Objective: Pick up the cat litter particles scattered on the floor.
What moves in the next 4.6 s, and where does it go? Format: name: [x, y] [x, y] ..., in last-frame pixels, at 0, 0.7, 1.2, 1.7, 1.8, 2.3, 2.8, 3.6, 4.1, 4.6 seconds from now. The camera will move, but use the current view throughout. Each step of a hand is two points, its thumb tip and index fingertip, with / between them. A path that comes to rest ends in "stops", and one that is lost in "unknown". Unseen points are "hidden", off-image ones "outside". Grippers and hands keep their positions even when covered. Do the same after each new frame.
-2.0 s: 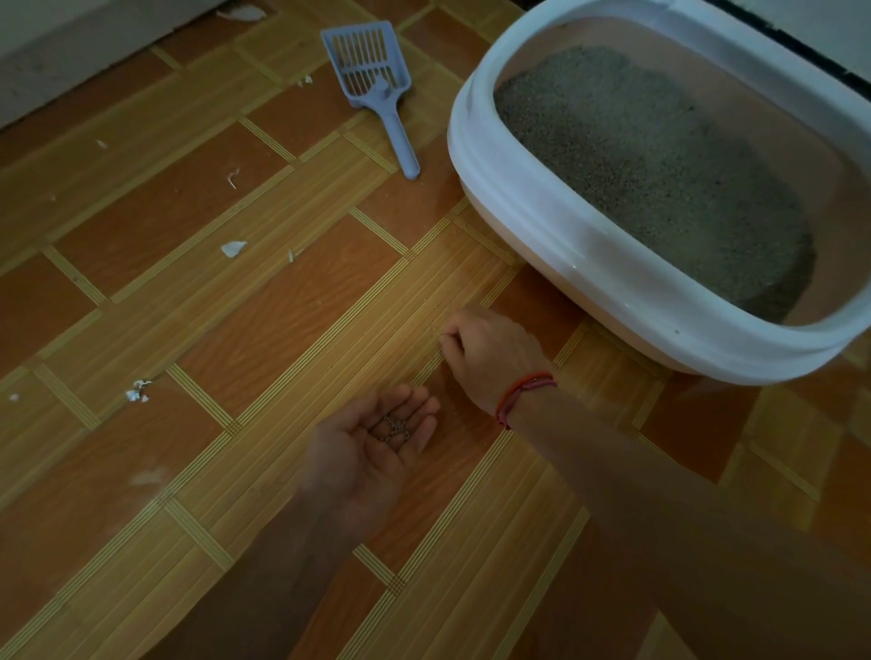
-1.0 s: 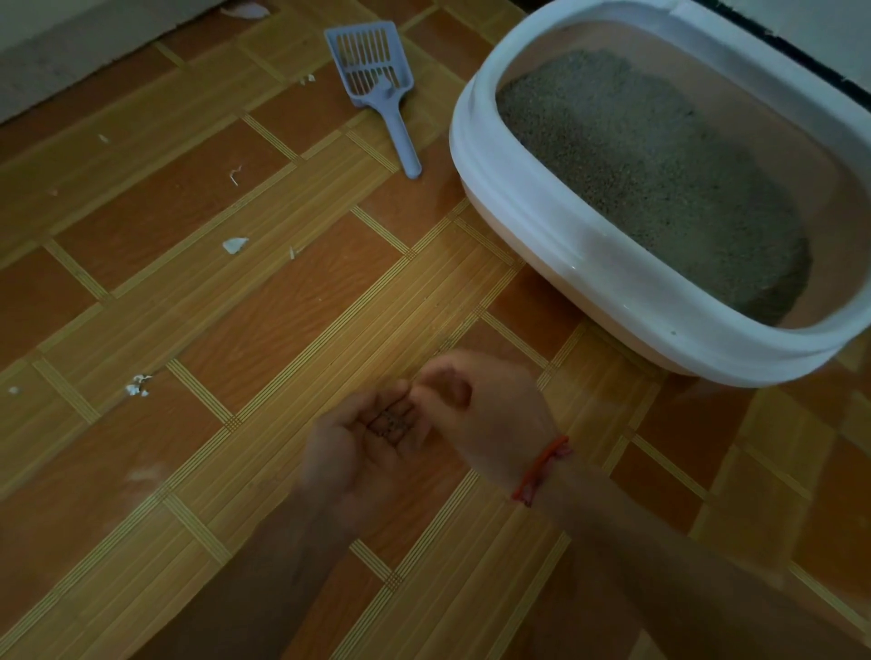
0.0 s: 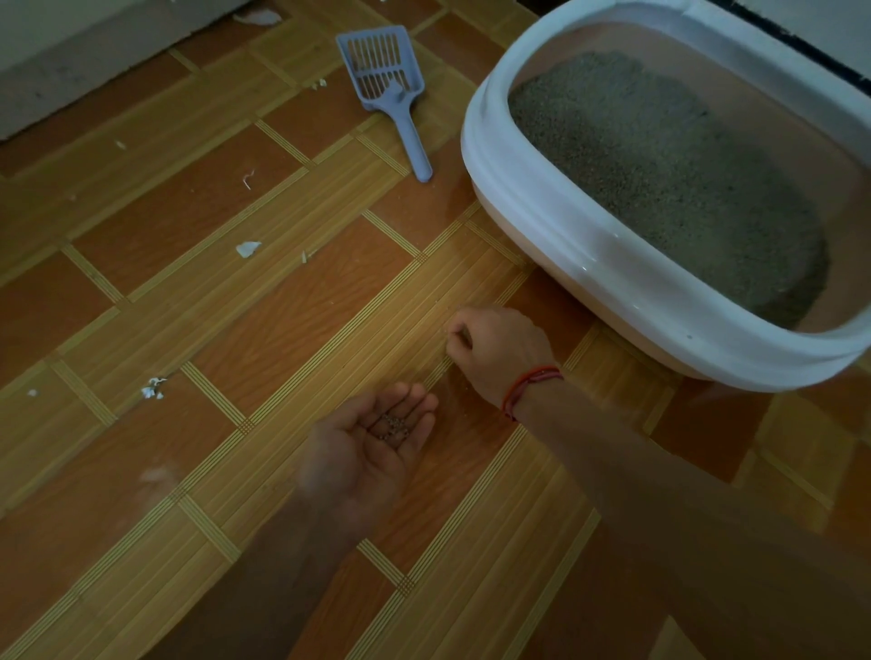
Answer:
left hand: [386, 390]/[417, 391] [395, 394]/[426, 394] [396, 395]/[425, 396] [393, 396]/[424, 397] [394, 397]/[425, 399] [404, 397]/[440, 400] [402, 396]/[434, 399] [401, 396]/[429, 395] unknown
right hand: [456, 327]/[453, 341] [424, 404]/[418, 405] [481, 357]/[477, 359] [468, 348]/[468, 361] [468, 348]/[469, 360] [419, 415]/[423, 420] [473, 339]/[471, 342] [462, 331]/[460, 348] [423, 410]/[426, 409] [417, 400]/[425, 407]

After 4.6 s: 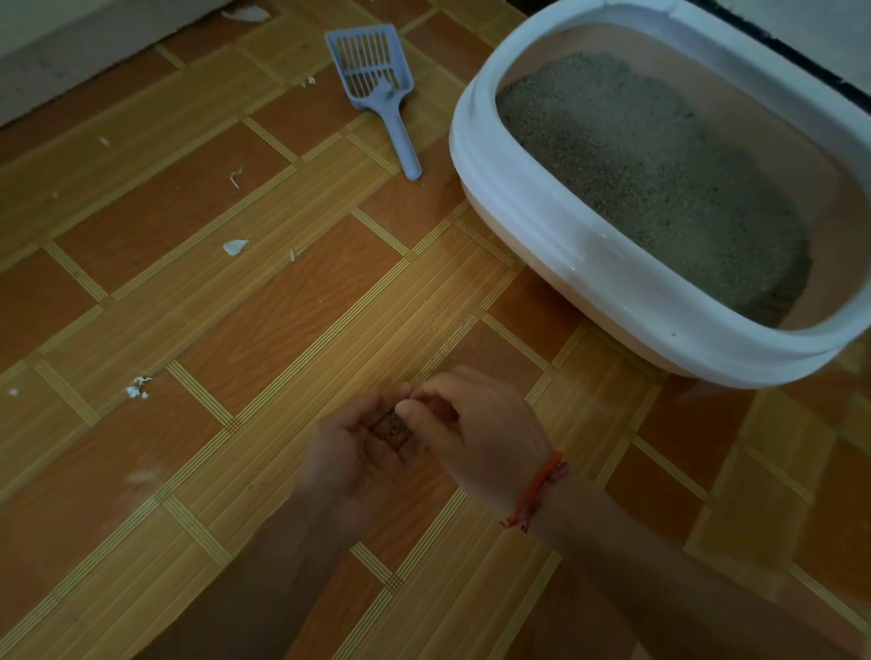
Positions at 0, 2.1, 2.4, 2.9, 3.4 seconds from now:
right hand: [404, 398]/[412, 405] [434, 359]/[431, 367] [472, 305]/[468, 313] [458, 303]/[461, 311] [458, 306]/[457, 322]

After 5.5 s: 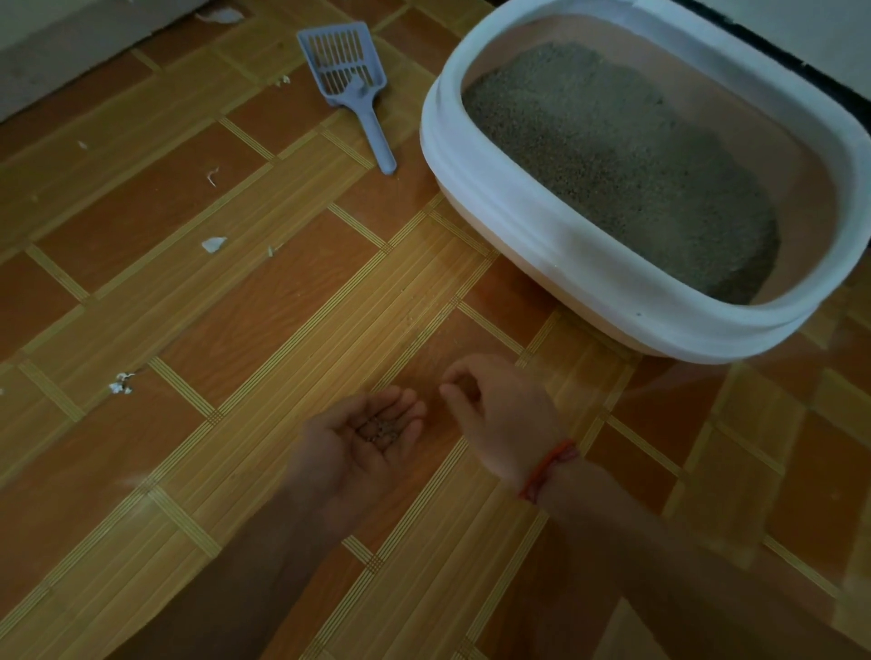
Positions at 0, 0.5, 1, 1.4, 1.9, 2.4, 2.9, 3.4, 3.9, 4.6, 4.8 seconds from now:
small bunch of gray cat litter granules: [380, 433] [367, 426] [368, 425] [364, 431] [369, 428] [368, 427] [366, 430] [362, 434] [361, 433] [368, 428] [370, 429]
right hand: [442, 381]/[442, 382] [450, 348]/[451, 354] [445, 343]/[448, 355] [376, 414]/[384, 413] [480, 357]/[474, 359] [468, 353]/[469, 359] [467, 350]/[473, 361] [377, 404]/[381, 410] [361, 404]/[378, 407] [471, 360]/[467, 360] [473, 354]/[469, 356]

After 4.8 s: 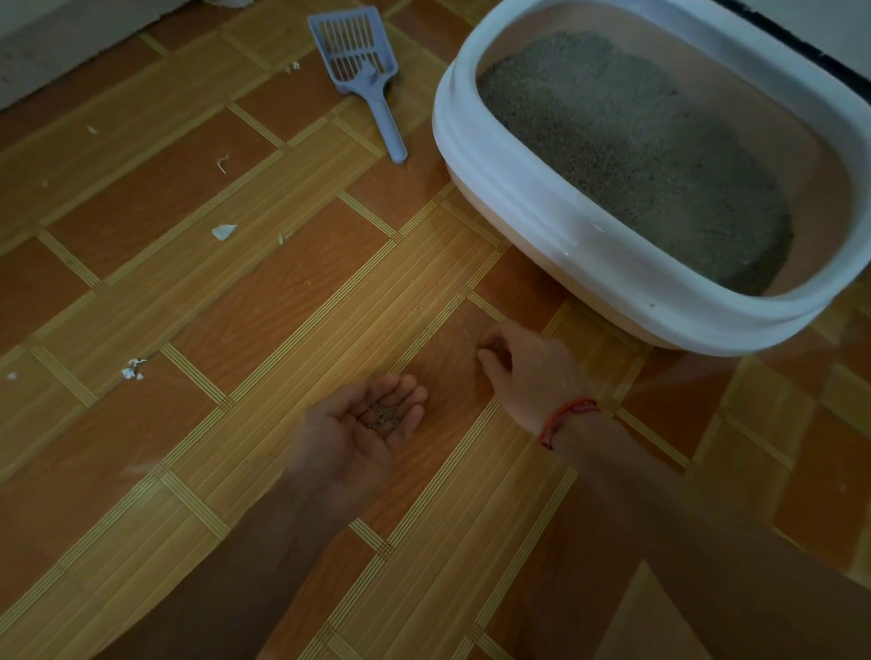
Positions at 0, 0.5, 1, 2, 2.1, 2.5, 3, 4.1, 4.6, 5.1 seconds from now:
small bunch of gray cat litter granules: [382, 416] [380, 416] [379, 419] [368, 419] [368, 419] [370, 417] [365, 408] [345, 398] stops
left hand: [377, 381]/[408, 381] [374, 383]/[406, 381] [379, 386]/[410, 386] [365, 383]/[393, 384] [364, 383]/[392, 383] [367, 380]/[397, 379] [368, 375]/[398, 379] [340, 367]/[367, 364] [340, 362]/[372, 358] [344, 364]/[377, 359]
right hand: [484, 344]/[480, 347] [477, 340]/[478, 348] [410, 377]/[413, 387] [442, 356]/[446, 361] [442, 354]/[446, 364] [433, 353]/[436, 362] [378, 397]/[384, 398] [426, 273]/[426, 288] [378, 329]/[380, 338] [361, 365]/[364, 363]

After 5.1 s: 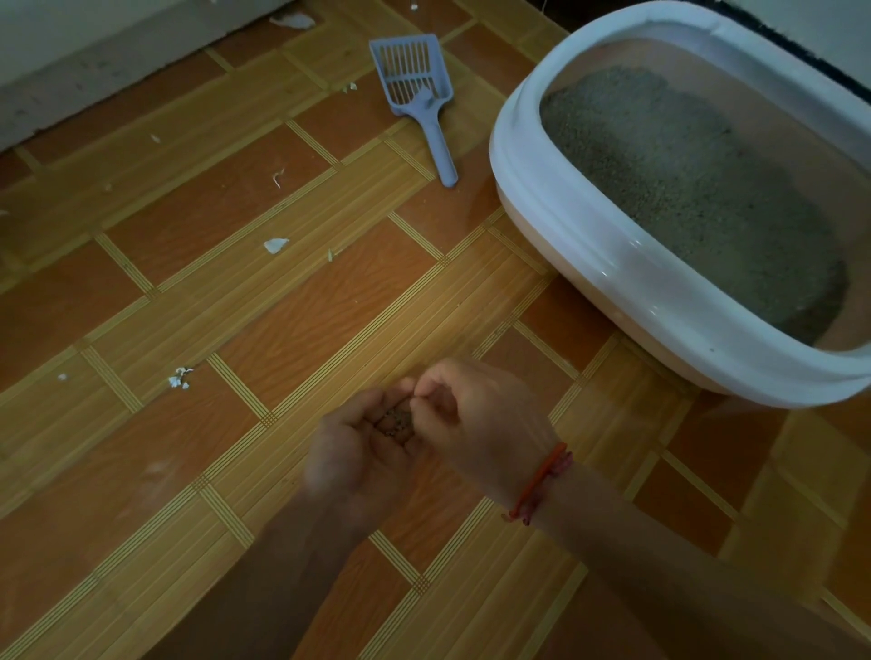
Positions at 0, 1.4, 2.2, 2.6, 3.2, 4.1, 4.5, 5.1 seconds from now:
right hand: [414, 393]/[416, 391] [428, 334]/[430, 346] [475, 332]/[472, 331] [463, 326]/[462, 332] [448, 330]/[453, 338] [466, 344]/[461, 344] [471, 323]/[470, 334] [469, 324]/[470, 337]

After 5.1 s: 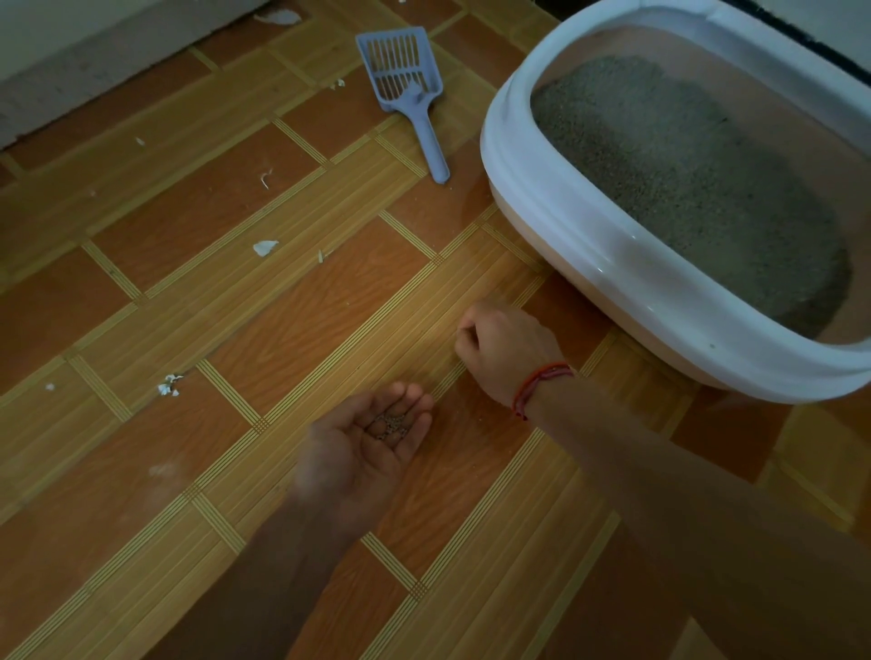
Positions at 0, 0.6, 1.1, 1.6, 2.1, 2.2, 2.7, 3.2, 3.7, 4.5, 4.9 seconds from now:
right hand: [462, 324]/[464, 337] [388, 411]/[388, 407] [439, 319]/[438, 319] [443, 313]/[444, 328] [426, 315]/[428, 323] [424, 316]/[425, 324] [419, 319]/[424, 325] [420, 317]/[427, 325] [394, 407]/[399, 409] [460, 314]/[457, 323] [460, 309]/[463, 325]

